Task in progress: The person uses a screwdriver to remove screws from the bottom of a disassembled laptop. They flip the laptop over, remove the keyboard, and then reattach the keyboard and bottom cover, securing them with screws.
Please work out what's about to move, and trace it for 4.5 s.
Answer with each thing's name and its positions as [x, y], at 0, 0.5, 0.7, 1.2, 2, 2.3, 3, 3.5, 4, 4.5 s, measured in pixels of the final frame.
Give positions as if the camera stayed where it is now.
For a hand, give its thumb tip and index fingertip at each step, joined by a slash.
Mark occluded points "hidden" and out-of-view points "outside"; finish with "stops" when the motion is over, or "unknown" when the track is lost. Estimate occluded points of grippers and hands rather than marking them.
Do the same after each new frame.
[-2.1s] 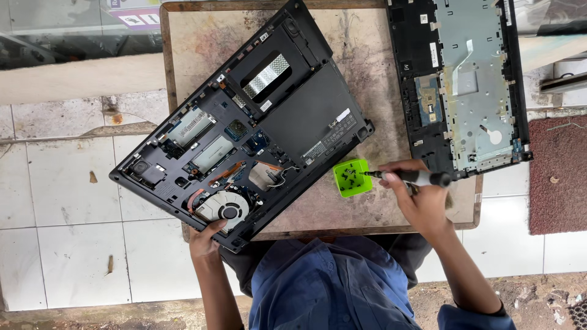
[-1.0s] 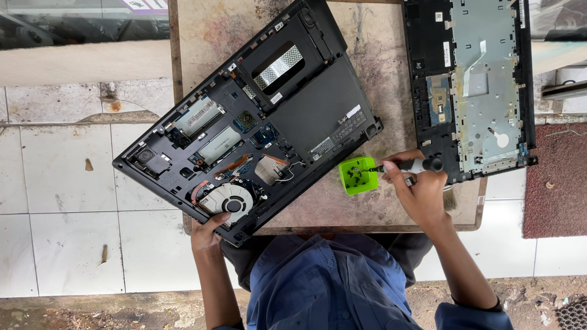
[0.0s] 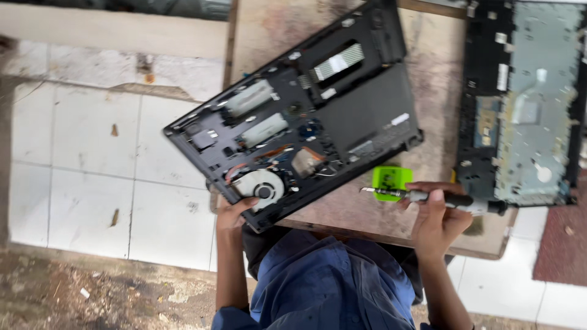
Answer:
black laptop with exposed internals: [301, 119] [310, 121] [311, 122] [314, 120] [304, 122] [299, 123] [320, 120] [314, 122] stops
gray and black screwdriver: [420, 196] [328, 193] [318, 194] [318, 202] [301, 180] [299, 177] hidden hidden hidden hidden
left hand: [265, 202]/[247, 173] [267, 200]/[249, 164] [266, 200]/[246, 164] [269, 199]/[254, 164] [261, 199]/[248, 163] [257, 199]/[247, 165] [270, 204]/[254, 170] [268, 206]/[257, 170] [267, 209]/[260, 184] [266, 204]/[255, 171]
right hand: [441, 194]/[429, 195] [330, 189]/[322, 193] [321, 191]/[314, 194] [319, 199]/[315, 199] [297, 178]/[296, 181] [293, 177]/[293, 181] [264, 210]/[247, 208] [267, 198]/[261, 205] [267, 199]/[264, 198] [265, 197]/[259, 198]

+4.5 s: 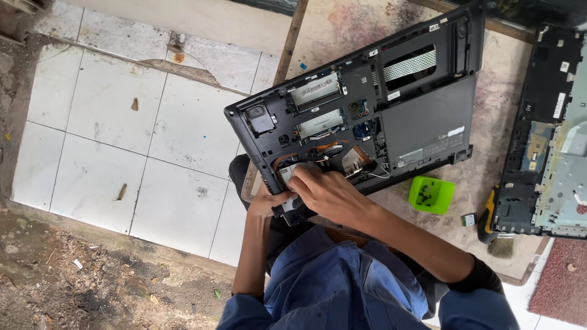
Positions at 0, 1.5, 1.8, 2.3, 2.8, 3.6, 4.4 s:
black laptop with exposed internals: [360, 117] [340, 119] [345, 119] [345, 120] [347, 120] [369, 120] [369, 119]
gray and black screwdriver: hidden [550, 237] [498, 210] [495, 208] [500, 214] [352, 193] [354, 195]
left hand: [300, 196]/[294, 161] [280, 204]/[281, 202] [290, 204]/[283, 167] [290, 205]/[285, 172] [293, 204]/[284, 163] [305, 202]/[294, 165] [309, 198]/[294, 160]
right hand: [306, 187]/[299, 188] [545, 238]/[526, 222] [489, 211]/[481, 200] [489, 208]/[481, 200] [498, 214]/[486, 202] [349, 198]/[338, 193] [349, 200]/[338, 194]

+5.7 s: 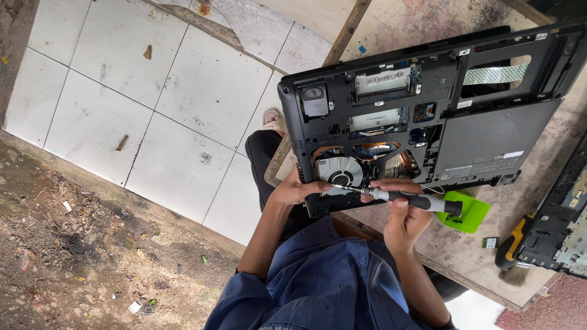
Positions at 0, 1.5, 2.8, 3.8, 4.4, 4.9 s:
gray and black screwdriver: [402, 197] [399, 190] [407, 195] [389, 208] [389, 213] [391, 214]
right hand: [403, 203]/[380, 195] [412, 193]/[388, 190] [418, 200]/[393, 193] [401, 215]/[386, 204] [396, 219]/[383, 208] [395, 219]/[384, 205]

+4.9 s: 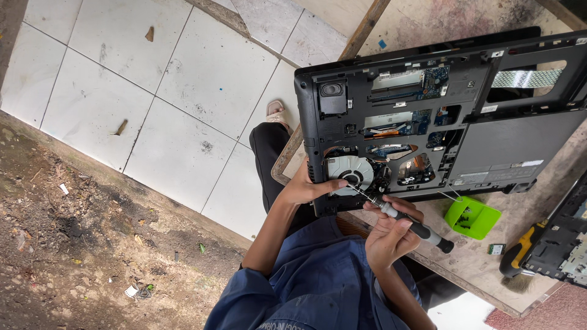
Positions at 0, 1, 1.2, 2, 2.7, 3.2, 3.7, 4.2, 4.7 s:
gray and black screwdriver: [405, 219] [421, 178] [418, 168] [413, 162] [401, 145] [415, 152] [405, 245] [390, 264] [402, 260]
left hand: [348, 186]/[347, 150] [350, 189]/[341, 144] [348, 189]/[341, 144] [347, 187]/[343, 143] [348, 190]/[345, 145] [342, 194]/[341, 148] [336, 190]/[333, 167] [343, 188]/[329, 187] [341, 189]/[338, 172]
right hand: [409, 226]/[397, 210] [411, 183]/[434, 165] [407, 173]/[428, 155] [400, 166]/[417, 147] [389, 156]/[393, 130] [412, 162]/[418, 134] [413, 254]/[422, 254] [392, 272]/[404, 272] [402, 271]/[416, 268]

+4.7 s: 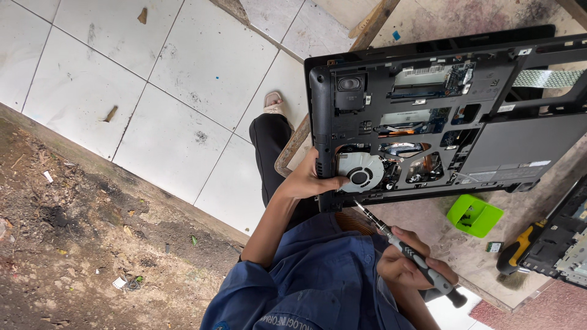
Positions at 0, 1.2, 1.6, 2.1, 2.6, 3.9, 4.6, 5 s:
gray and black screwdriver: [413, 257] [420, 244] [418, 243] [425, 235] [400, 255] [372, 242] [361, 224] [364, 219]
left hand: [351, 183]/[348, 165] [353, 163]/[356, 158] [353, 165]/[363, 153] [355, 158]/[363, 144] [353, 164]/[362, 152] [351, 164]/[362, 152] [350, 164]/[354, 156] [351, 166]/[353, 164]
right hand: [413, 267]/[427, 265] [425, 256]/[437, 248] [427, 253]/[432, 247] [437, 248]/[447, 238] [398, 267]/[412, 258] [382, 256]/[394, 262] [382, 252]/[373, 247] [402, 249]/[386, 250]

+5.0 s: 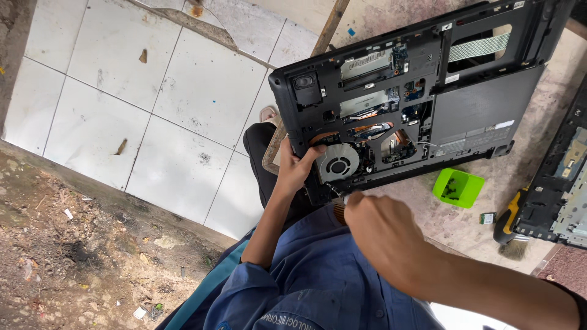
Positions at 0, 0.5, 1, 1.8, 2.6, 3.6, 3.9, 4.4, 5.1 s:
black laptop with exposed internals: [413, 100] [413, 99] [413, 96] [408, 112] [405, 111] stops
gray and black screwdriver: [343, 198] [344, 215] [348, 222] [374, 244] [380, 239] [379, 235] [382, 233] [378, 235] [372, 236]
left hand: [324, 150]/[327, 149] [323, 149]/[333, 138] [324, 149]/[332, 135] [338, 183]/[328, 202] [338, 183]/[325, 203] [337, 182]/[337, 181] [338, 182]/[339, 176] [341, 205]/[340, 170] [342, 206]/[340, 171]
right hand: [382, 220]/[367, 223] [347, 228]/[364, 237] [348, 236]/[362, 251] [376, 256]/[383, 253] [376, 255]/[395, 269] [381, 252]/[391, 266] [378, 248]/[397, 242] [396, 249]/[388, 250] [390, 261]/[382, 261]

